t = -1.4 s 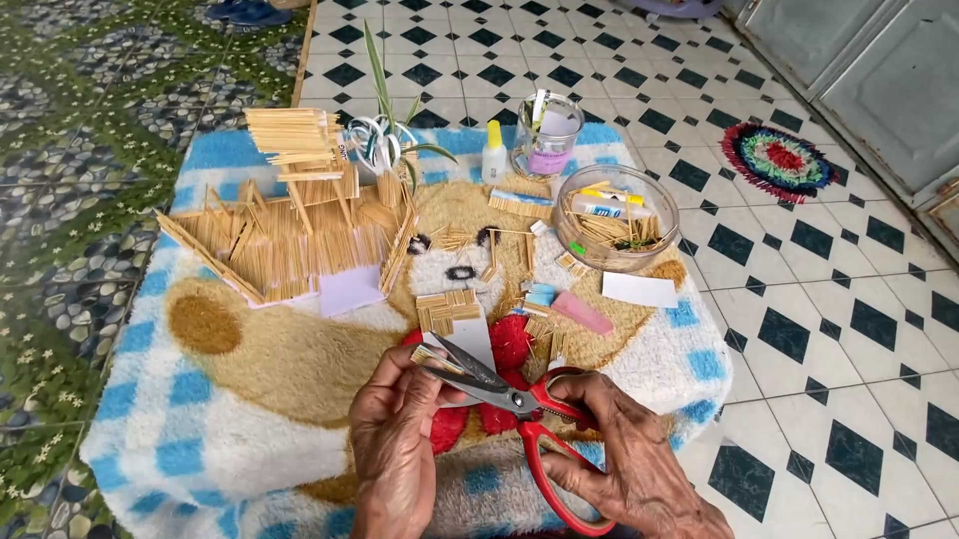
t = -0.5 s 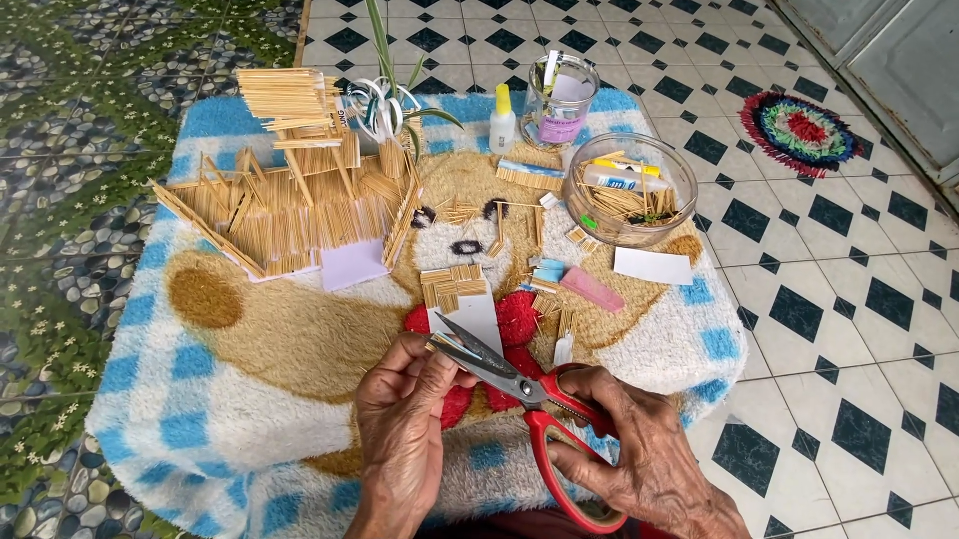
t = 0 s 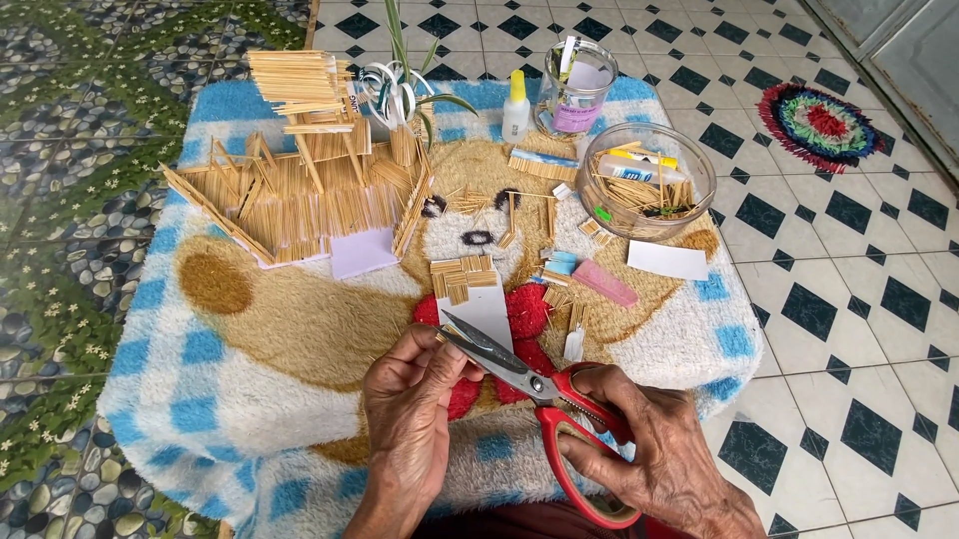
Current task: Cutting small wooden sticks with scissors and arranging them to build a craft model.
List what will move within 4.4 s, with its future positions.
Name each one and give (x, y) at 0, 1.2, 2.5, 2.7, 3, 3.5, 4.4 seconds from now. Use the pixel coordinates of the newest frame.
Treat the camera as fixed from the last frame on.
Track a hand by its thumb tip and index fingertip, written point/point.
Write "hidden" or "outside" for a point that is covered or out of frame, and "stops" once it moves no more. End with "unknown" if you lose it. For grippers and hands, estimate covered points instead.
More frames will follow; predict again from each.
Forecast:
red-handled scissors: (539, 386) (539, 383) (535, 384) (532, 389) (535, 393) (536, 396) (582, 332)
left hand: (456, 353)/(456, 349) (471, 360)/(465, 348) (463, 361)/(438, 331) (464, 360)/(441, 330) (466, 364)/(443, 331) (464, 367)/(442, 334) (469, 360)/(456, 323)
right hand: (555, 444)/(576, 392) (555, 438)/(572, 388) (540, 452)/(567, 380) (538, 465)/(560, 387) (535, 467)/(558, 402) (538, 461)/(567, 404) (588, 374)/(608, 351)

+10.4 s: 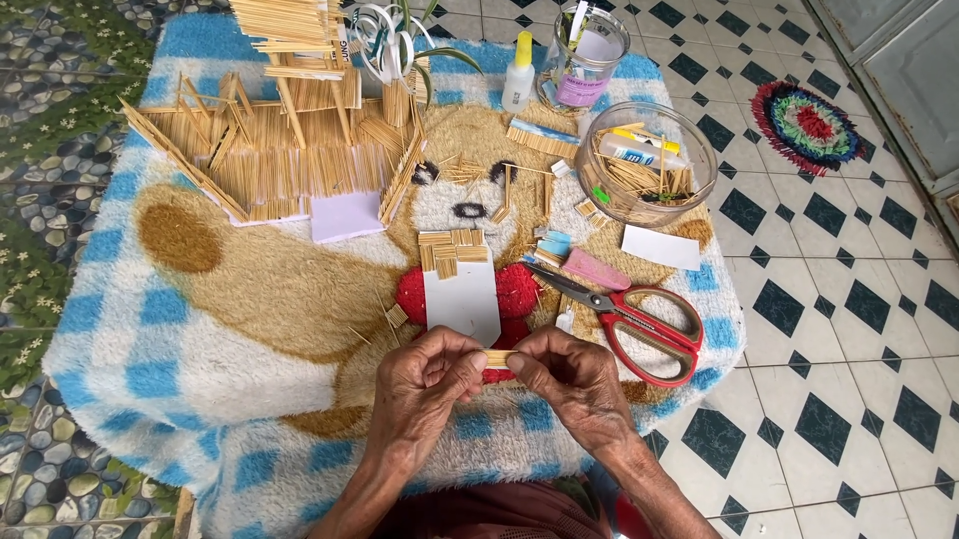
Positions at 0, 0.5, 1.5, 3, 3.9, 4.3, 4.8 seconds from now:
flat strip of wooden sticks: (496, 359) (492, 368) (488, 282) (467, 270) (468, 278) (462, 282) (460, 285)
left hand: (484, 367)/(481, 361) (484, 371)/(476, 375) (404, 283)/(422, 274) (398, 287)/(419, 279) (406, 291)/(425, 289) (409, 295)/(428, 292) (417, 305)/(446, 292)
right hand: (511, 370)/(513, 368) (504, 379)/(508, 376) (506, 286)/(510, 295) (489, 272)/(496, 276) (478, 282)/(491, 296) (471, 286)/(485, 309) (471, 297)/(467, 277)

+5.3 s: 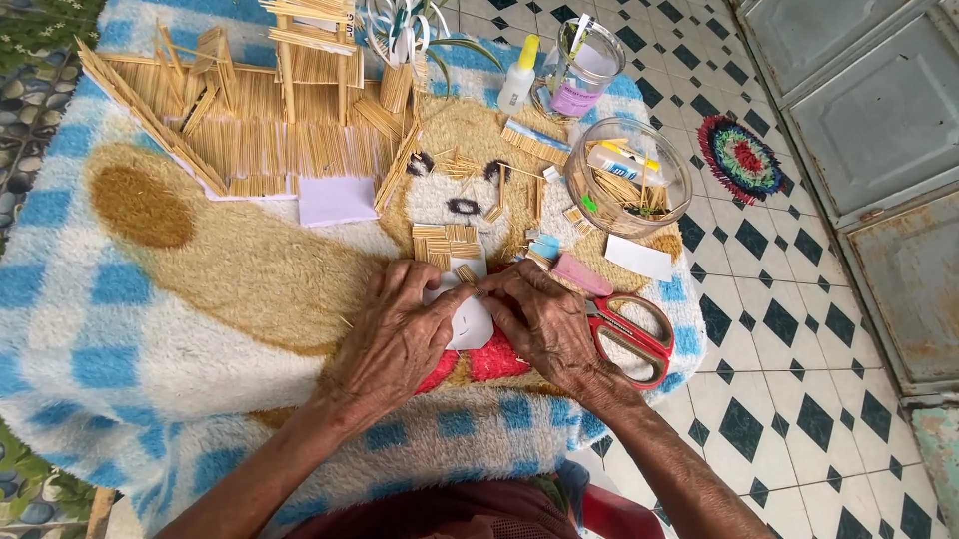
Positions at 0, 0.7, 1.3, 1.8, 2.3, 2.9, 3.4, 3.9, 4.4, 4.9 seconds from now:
red-handled scissors: (590, 308) (590, 308) (590, 308) (590, 308) (590, 308) (590, 308) (590, 308) (590, 308) (590, 308) (610, 302)
left hand: (443, 311)/(463, 292) (446, 308)/(464, 287) (443, 310)/(465, 285) (424, 299)/(441, 272) (429, 306)/(453, 282) (430, 311)/(456, 282) (430, 309)/(457, 281) (420, 297)/(445, 250) (416, 289)/(444, 250) (408, 291)/(438, 253)
right hand: (482, 299)/(480, 286) (479, 302)/(485, 288) (479, 298)/(492, 289) (473, 295)/(485, 291) (473, 296)/(486, 293) (474, 296)/(485, 293) (476, 295)/(484, 294) (521, 271)/(526, 270) (621, 288)/(624, 284) (606, 313)/(610, 297)

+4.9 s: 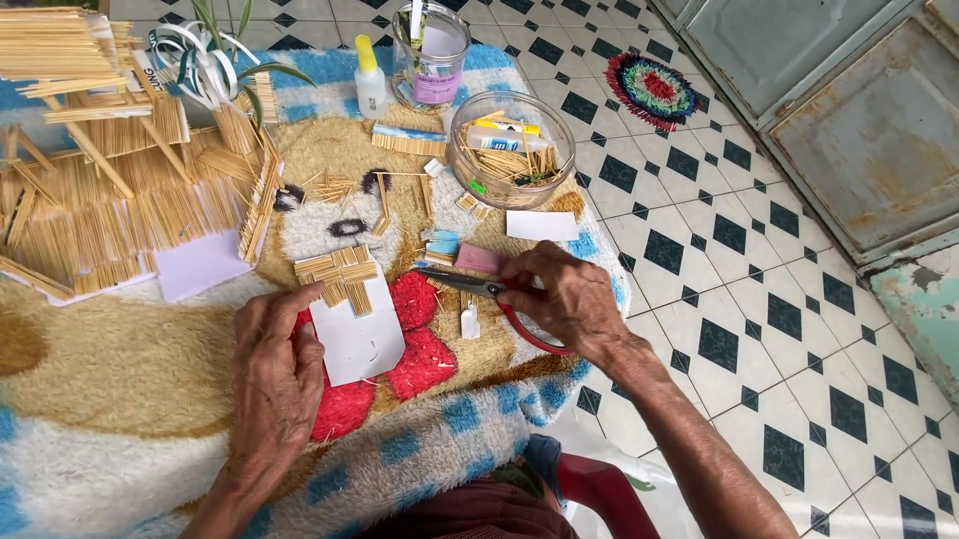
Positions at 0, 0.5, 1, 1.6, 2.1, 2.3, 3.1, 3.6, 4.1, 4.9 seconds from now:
red-handled scissors: (494, 289) (518, 264) (514, 250) (519, 265) stops
small wooden stick tile: (434, 275) (434, 275) (434, 275) (434, 275) (417, 279) (421, 288) (363, 294) stops
left hand: (301, 332)/(318, 286) (300, 339)/(316, 290) (305, 336)/(322, 290) (308, 333)/(323, 290) (306, 331)/(325, 287) (302, 337)/(322, 286) (301, 336)/(327, 313) (304, 339)/(330, 319) (308, 341)/(333, 321) (320, 342)/(345, 323)
right hand: (509, 297)/(508, 279) (523, 276)/(536, 266) (525, 259)/(531, 253) (488, 294)/(480, 282) (436, 284)/(431, 273) (440, 285)/(436, 276) (382, 284)/(378, 279) (372, 290)/(372, 282) (376, 302)/(372, 288) (370, 300)/(371, 286)

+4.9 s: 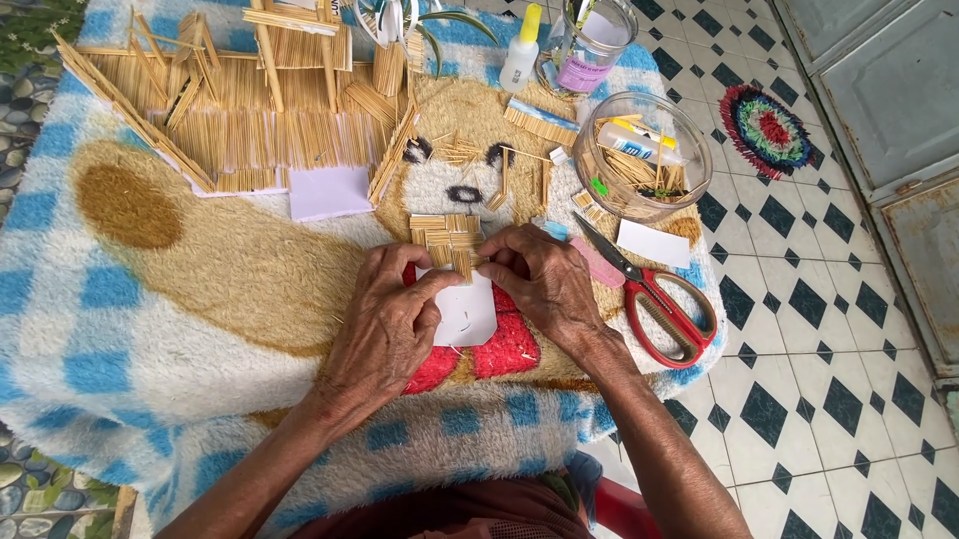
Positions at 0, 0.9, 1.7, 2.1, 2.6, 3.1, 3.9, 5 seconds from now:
red-handled scissors: (632, 273) (632, 273) (675, 269) (687, 286) stops
small wooden stick offcut: hidden hidden hidden hidden hidden (547, 245) (542, 225) (533, 266)
left hand: (424, 298)/(452, 286) (439, 306)/(457, 280) (430, 291)/(445, 266) stops
right hand: (480, 270)/(483, 257) (495, 264)/(499, 232) (658, 245)/(659, 248) (627, 221)/(627, 214) (595, 210)/(594, 210) (568, 251)/(570, 249) (555, 245)/(558, 239) (544, 274)/(541, 261)

